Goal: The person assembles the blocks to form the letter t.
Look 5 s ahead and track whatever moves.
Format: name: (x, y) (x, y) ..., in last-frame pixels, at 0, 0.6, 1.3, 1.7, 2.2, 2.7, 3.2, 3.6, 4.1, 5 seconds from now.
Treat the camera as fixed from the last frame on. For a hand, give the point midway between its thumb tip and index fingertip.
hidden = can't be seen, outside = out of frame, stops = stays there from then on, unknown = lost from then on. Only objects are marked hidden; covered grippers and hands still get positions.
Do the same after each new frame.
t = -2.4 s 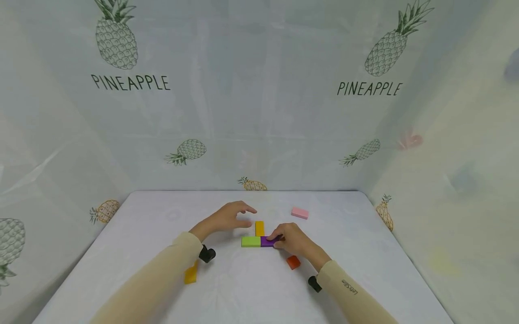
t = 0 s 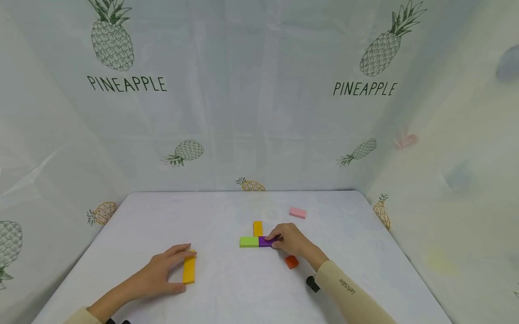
long yellow block: (190, 267) (191, 267) (189, 268) (191, 269) (191, 269) (193, 268) (207, 264) (221, 263) (240, 264) (258, 267)
left hand: (190, 275) (189, 277) (189, 277) (192, 278) (192, 279) (193, 279) (209, 273) (224, 272) (243, 273) (263, 277)

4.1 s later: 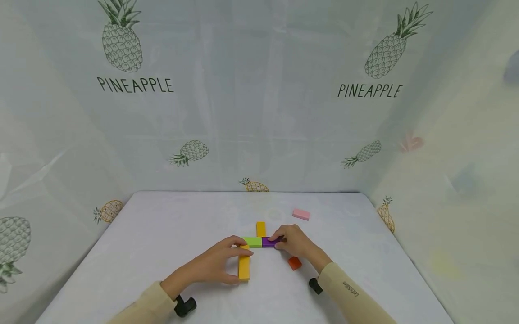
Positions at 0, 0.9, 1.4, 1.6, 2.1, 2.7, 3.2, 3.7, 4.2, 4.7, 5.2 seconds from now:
long yellow block: (244, 263) (262, 266) (263, 270) (262, 270) (263, 270) (263, 268) (263, 264) stops
left hand: (246, 273) (266, 277) (267, 280) (266, 280) (265, 282) (264, 280) (264, 275) stops

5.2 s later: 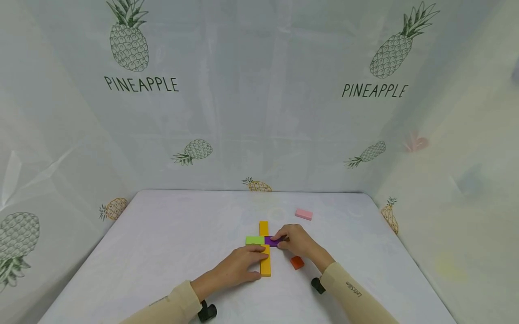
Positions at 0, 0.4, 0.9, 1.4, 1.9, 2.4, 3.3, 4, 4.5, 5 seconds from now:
right hand: (276, 246) (276, 246) (275, 245) (277, 245) (286, 250) (295, 261) (301, 268) (302, 268) (301, 271) (296, 277)

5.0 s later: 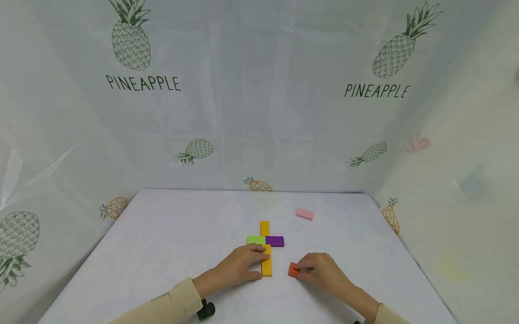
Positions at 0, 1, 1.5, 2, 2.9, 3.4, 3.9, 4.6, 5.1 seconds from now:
red-orange square block: (294, 270) (282, 281) (277, 282) (275, 283) stops
right hand: (298, 277) (282, 288) (277, 291) (275, 293) (274, 293) (274, 293) (273, 293) (273, 293) (274, 289)

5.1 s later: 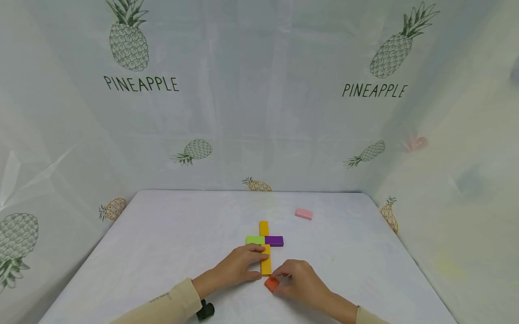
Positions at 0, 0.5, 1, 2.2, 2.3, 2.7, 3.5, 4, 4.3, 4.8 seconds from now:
pink block: (304, 213) (304, 213) (304, 213) (304, 213) (304, 213) (304, 213) (308, 220) (310, 229) (310, 234) (310, 242)
right hand: (274, 289) (292, 255) (304, 228) (307, 215) (306, 215) (307, 216) (312, 222) (315, 231) (316, 237) (315, 244)

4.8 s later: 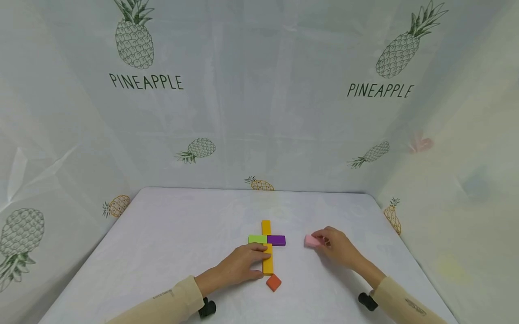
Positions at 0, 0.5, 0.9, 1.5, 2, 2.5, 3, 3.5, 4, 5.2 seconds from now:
pink block: (313, 242) (310, 253) (308, 263) (302, 276) (298, 283) (296, 286) stops
right hand: (318, 244) (315, 256) (311, 267) (305, 281) (299, 290) (295, 294) stops

